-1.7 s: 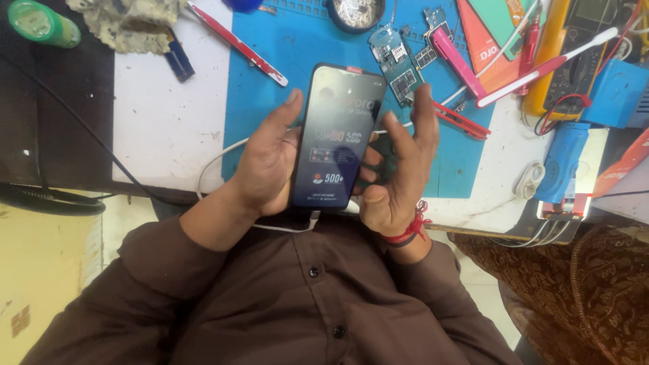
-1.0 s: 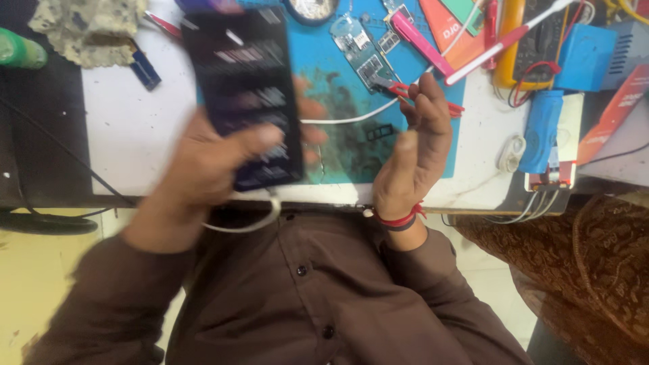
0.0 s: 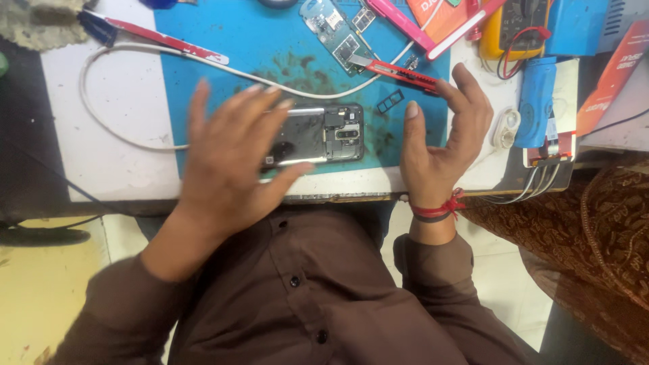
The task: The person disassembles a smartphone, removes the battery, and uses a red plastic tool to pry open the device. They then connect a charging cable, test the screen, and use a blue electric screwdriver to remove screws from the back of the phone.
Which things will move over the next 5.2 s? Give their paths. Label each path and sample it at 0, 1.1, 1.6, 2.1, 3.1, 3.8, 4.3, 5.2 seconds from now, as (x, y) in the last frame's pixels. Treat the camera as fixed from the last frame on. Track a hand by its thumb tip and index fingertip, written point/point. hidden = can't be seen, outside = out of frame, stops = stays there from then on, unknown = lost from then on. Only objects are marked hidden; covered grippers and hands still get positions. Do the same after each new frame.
black smartphone with back cover off: (302, 134) (316, 135) (315, 137) (315, 133) (314, 131) (314, 130) (315, 128) (320, 129)
white and red toothbrush: (472, 22) (472, 22) (439, 63) (495, 28) stops
small red screwdriver: (474, 12) (474, 12) hidden hidden (443, 106) (423, 110) (416, 104) (415, 102)
left hand: (311, 169)/(282, 103) (290, 173)/(256, 92) (292, 173)/(255, 95) (291, 171)/(256, 92) (312, 172)/(304, 155) (311, 169)/(304, 153) stops
right hand: (414, 106)/(438, 86) (437, 61)/(450, 38) outside outside (425, 112)/(482, 96) (401, 106)/(434, 106) (402, 108)/(436, 103) (401, 104)/(430, 106)

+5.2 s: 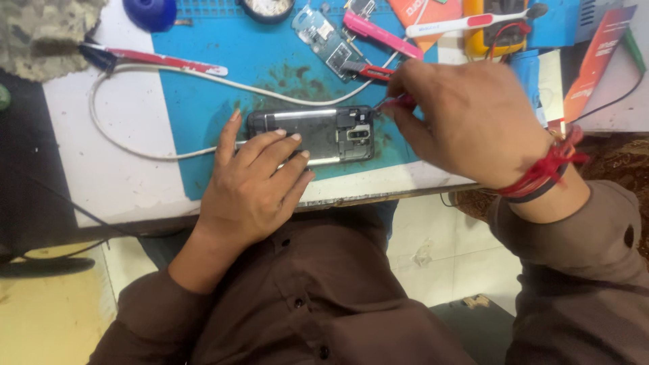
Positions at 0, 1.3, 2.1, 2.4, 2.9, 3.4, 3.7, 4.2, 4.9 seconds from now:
black smartphone with back cover off: (311, 136) (315, 140) (306, 141) (310, 146) (297, 142) stops
blue electric screwdriver: (527, 79) (527, 98) (490, 191) (420, 177) (407, 186) (295, 216) (310, 198) (319, 206) (311, 208)
red utility knife: (376, 72) (376, 72) (376, 72) (376, 72) (376, 72) (378, 78) (374, 131) (407, 109) (377, 135)
left hand: (309, 174)/(303, 158) (314, 174)/(301, 114) (307, 179)/(301, 96) (291, 181)/(300, 120) (329, 192)/(300, 123) (310, 192)/(313, 152) (337, 198)/(330, 169) (339, 201)/(329, 166) (335, 205)/(325, 174)
right hand: (389, 106)/(417, 105) (521, 115)/(548, 101) (516, 192)/(477, 175) (415, 194)/(420, 161) (389, 202)/(408, 164) (397, 92)/(406, 78) (389, 131)/(375, 107) (425, 112)/(400, 87) (446, 96)/(426, 91)

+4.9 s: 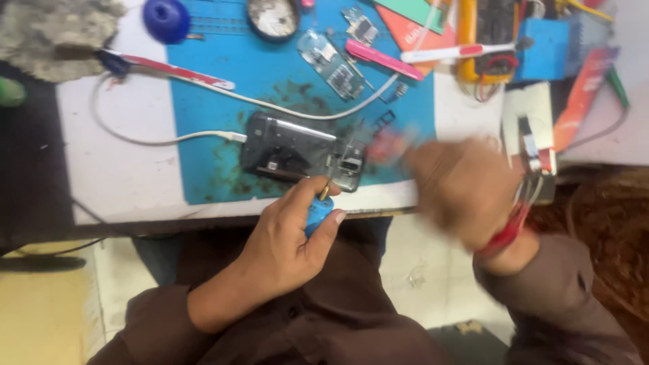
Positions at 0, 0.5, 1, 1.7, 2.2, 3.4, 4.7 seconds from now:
blue electric screwdriver: (317, 215) (324, 206) (376, 277) (368, 276) (432, 208) (424, 179) (439, 171)
red utility knife: (385, 147) (442, 44) (434, 44) stops
left hand: (340, 213)/(332, 183) (348, 218)/(346, 184) (380, 291)/(397, 264) (380, 287)/(387, 259) (382, 246)/(377, 181) (332, 188)/(327, 163) (333, 189)/(329, 152)
right hand: (454, 113)/(435, 108) (421, 91)/(432, 51) (489, 282)/(483, 273) (524, 234)/(522, 228) (420, 217)/(423, 181) (409, 190)/(422, 159) (426, 186)/(434, 151)

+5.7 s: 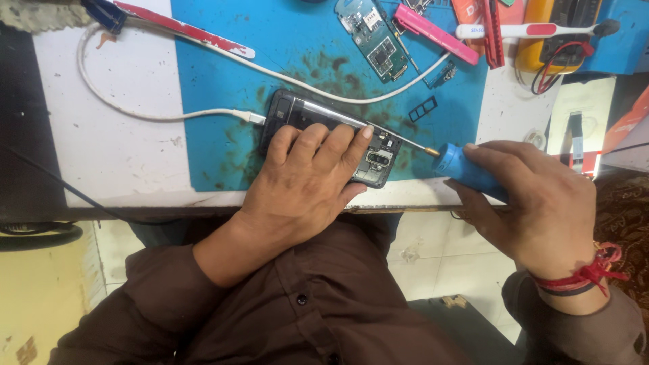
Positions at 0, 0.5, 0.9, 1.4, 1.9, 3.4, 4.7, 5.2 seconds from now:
blue electric screwdriver: (471, 172) (469, 175) (462, 179) (467, 176) (462, 173) (428, 166) (369, 181) (367, 185)
left hand: (362, 190)/(365, 127) (364, 190)/(366, 129) (364, 189)/(366, 127) (364, 188)/(365, 127) (364, 187)/(366, 125) (363, 191)/(363, 146) (293, 170)/(250, 145) (295, 170)/(252, 145)
right hand: (458, 190)/(470, 150) (458, 190)/(469, 151) (452, 191)/(465, 156) (454, 188)/(468, 153) (453, 187)/(463, 149) (416, 181)/(432, 140) (360, 189)/(376, 158) (357, 194)/(374, 161)

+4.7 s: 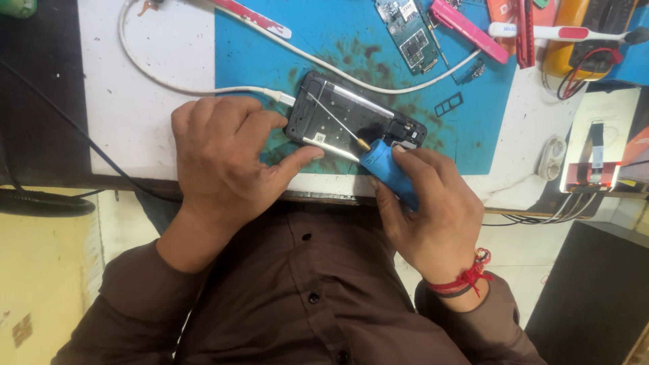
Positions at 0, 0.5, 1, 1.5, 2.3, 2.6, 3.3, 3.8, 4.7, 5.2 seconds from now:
blue electric screwdriver: (389, 172) (387, 176) (388, 177) (388, 175) (388, 176) (387, 176) (389, 173) (382, 185) (391, 185) (411, 189)
left hand: (314, 157)/(274, 129) (315, 157)/(276, 129) (315, 157)/(275, 132) (315, 157)/(276, 132) (315, 156)/(277, 133) (315, 157)/(275, 134) (314, 156)/(276, 133) (315, 157)/(274, 133) (316, 158)/(291, 111) (316, 157)/(294, 113)
right hand: (379, 180)/(400, 150) (376, 185)/(397, 152) (379, 186)/(397, 153) (380, 186)/(398, 152) (380, 186)/(396, 154) (380, 187)/(394, 155) (386, 184)/(395, 150) (380, 196)/(386, 161) (392, 199)/(394, 168) (409, 201)/(412, 173)

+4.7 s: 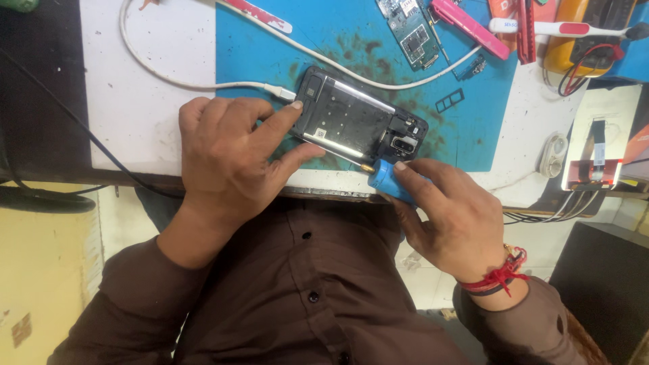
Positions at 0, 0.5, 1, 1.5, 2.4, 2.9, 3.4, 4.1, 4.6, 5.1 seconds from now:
black smartphone with back cover off: (359, 119) (358, 117) (361, 120) (361, 118) (364, 120) (366, 123) (364, 122) (344, 125) (332, 125) (328, 121)
blue electric screwdriver: (394, 182) (414, 186) (444, 196) (466, 202) (463, 202) (436, 201) (392, 189) (461, 204) (439, 208) (436, 203)
left hand: (318, 154)/(293, 106) (318, 153)/(296, 109) (317, 153)/(297, 111) (316, 151)/(298, 110) (320, 151)/(300, 114) (328, 169)/(302, 116) (323, 164)/(301, 115) (337, 164)/(320, 90) (374, 156)/(397, 123) (373, 153)/(397, 118)
right hand: (395, 197)/(398, 165) (412, 198)/(416, 170) (441, 208)/(449, 184) (462, 214)/(471, 190) (458, 213)/(468, 190) (437, 218)/(440, 188) (398, 214)/(398, 174) (445, 209)/(476, 184) (420, 207)/(449, 187) (417, 201)/(445, 184)

